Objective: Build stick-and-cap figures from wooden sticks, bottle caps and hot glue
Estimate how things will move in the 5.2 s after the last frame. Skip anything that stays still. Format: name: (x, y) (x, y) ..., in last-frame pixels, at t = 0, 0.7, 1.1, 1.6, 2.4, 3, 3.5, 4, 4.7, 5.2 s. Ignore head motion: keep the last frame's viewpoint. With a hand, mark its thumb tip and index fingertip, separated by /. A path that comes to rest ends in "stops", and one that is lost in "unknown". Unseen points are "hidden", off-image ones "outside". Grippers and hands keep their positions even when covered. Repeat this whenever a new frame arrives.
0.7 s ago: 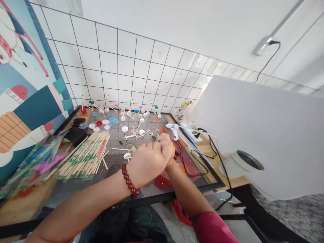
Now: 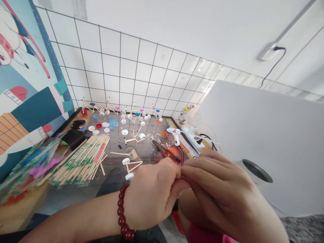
wooden stick fork frame with one white cap wheel: (136, 138) (136, 138) (136, 138) (136, 138) (136, 138) (136, 138) (136, 124) (128, 130) (130, 135) (130, 135)
left hand: (184, 182)/(181, 187) (171, 159)/(169, 161) (157, 139)/(154, 143) (150, 132)/(144, 131) (116, 117)/(113, 117) (111, 114)/(109, 116) (118, 120)/(117, 119) (130, 124)/(127, 130) (136, 131)/(131, 134) (130, 143)/(130, 132)
right hand: (192, 172)/(179, 183) (175, 152)/(168, 157) (157, 137)/(151, 144) (145, 129)/(137, 131) (152, 133)/(150, 131) (139, 130)/(138, 132) (140, 120)/(141, 125) (132, 129)/(134, 133) (138, 142)/(138, 143) (138, 144)/(137, 143)

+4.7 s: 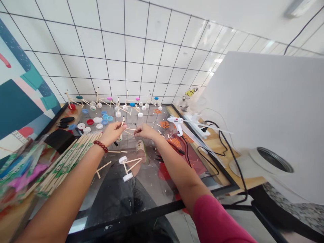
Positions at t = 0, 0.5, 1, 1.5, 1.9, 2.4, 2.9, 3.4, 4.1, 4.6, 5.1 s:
left hand: (131, 126)/(127, 128) (125, 139)/(126, 126) (126, 144)/(126, 125) (127, 143)/(126, 129) (126, 143)/(126, 127) (127, 143)/(126, 128) (130, 138)/(128, 127) (126, 139)/(124, 127) (124, 141)/(124, 129) stops
right hand: (136, 136)/(135, 137) (135, 139)/(135, 137) (137, 140)/(135, 137) (138, 138)/(135, 138) (138, 139)/(135, 136) (139, 139)/(136, 136) (149, 131)/(146, 127) (153, 124)/(150, 125) (136, 139)/(133, 138) (140, 136)/(136, 132) (145, 146)/(141, 146)

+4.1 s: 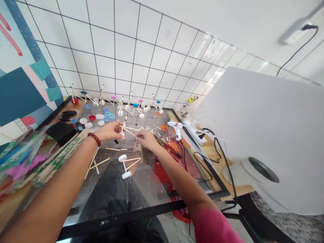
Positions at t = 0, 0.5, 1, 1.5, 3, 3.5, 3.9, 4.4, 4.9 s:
wooden stick fork frame with one white cap wheel: (126, 129) (125, 128) (125, 128) (128, 129) (124, 110) (123, 112) stops
left hand: (125, 139)/(125, 128) (126, 138)/(125, 130) (125, 139)/(124, 129) (126, 140)/(126, 130) (127, 117)/(122, 113) (125, 120)/(120, 115) (125, 121)/(121, 114) (124, 121)/(118, 117) (122, 120)/(119, 119)
right hand: (136, 139)/(132, 138) (140, 137)/(137, 132) (144, 146)/(141, 146) (144, 147)/(142, 147) stops

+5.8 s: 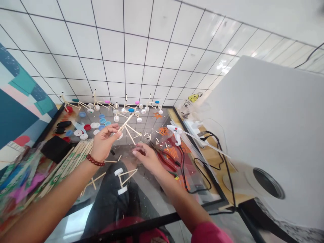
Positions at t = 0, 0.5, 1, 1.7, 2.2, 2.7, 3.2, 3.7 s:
wooden stick fork frame with one white cap wheel: (125, 127) (115, 148) (109, 153) (109, 150) (108, 150) (110, 151) (110, 152) (116, 152)
red-handled pliers: (162, 155) (162, 155) (162, 154) (152, 151) (144, 157) (143, 157) (143, 159) (148, 156)
left hand: (124, 133)/(117, 133) (124, 149)/(120, 143) (122, 150)/(117, 151) (124, 146)/(119, 147) (125, 148)/(120, 148) (125, 149)/(122, 150) (127, 151)/(124, 152) (133, 152)/(134, 152)
right hand: (132, 151)/(133, 146) (131, 150)/(132, 154) (166, 162)/(168, 158) (154, 164)/(150, 168) (145, 174)/(141, 164) (142, 174)/(139, 164) (140, 176)/(138, 171) (145, 180)/(146, 164)

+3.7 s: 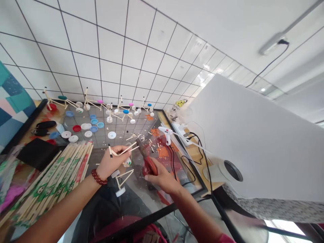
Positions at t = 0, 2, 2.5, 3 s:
wooden stick fork frame with one white cap wheel: (120, 154) (125, 141) (130, 148) (130, 148)
red-handled pliers: (145, 156) (144, 147) (148, 154) (151, 147)
left hand: (134, 153)/(132, 153) (162, 160)/(150, 152) (161, 159)/(153, 158) (169, 160)/(156, 150)

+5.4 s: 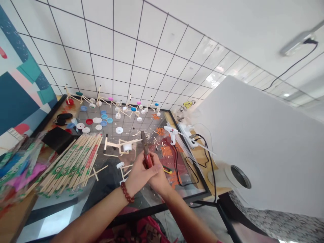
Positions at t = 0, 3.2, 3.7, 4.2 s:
wooden stick fork frame with one white cap wheel: (120, 144) (114, 141) (123, 140) (111, 140)
red-handled pliers: (146, 149) (144, 132) (149, 128) (159, 152)
left hand: (159, 166)/(150, 154) (135, 129)/(131, 137) (138, 127)/(134, 135) (130, 134)/(124, 136)
right hand: (142, 169)/(145, 157) (148, 145)/(150, 140) (150, 143)/(149, 139) (161, 160)/(165, 156)

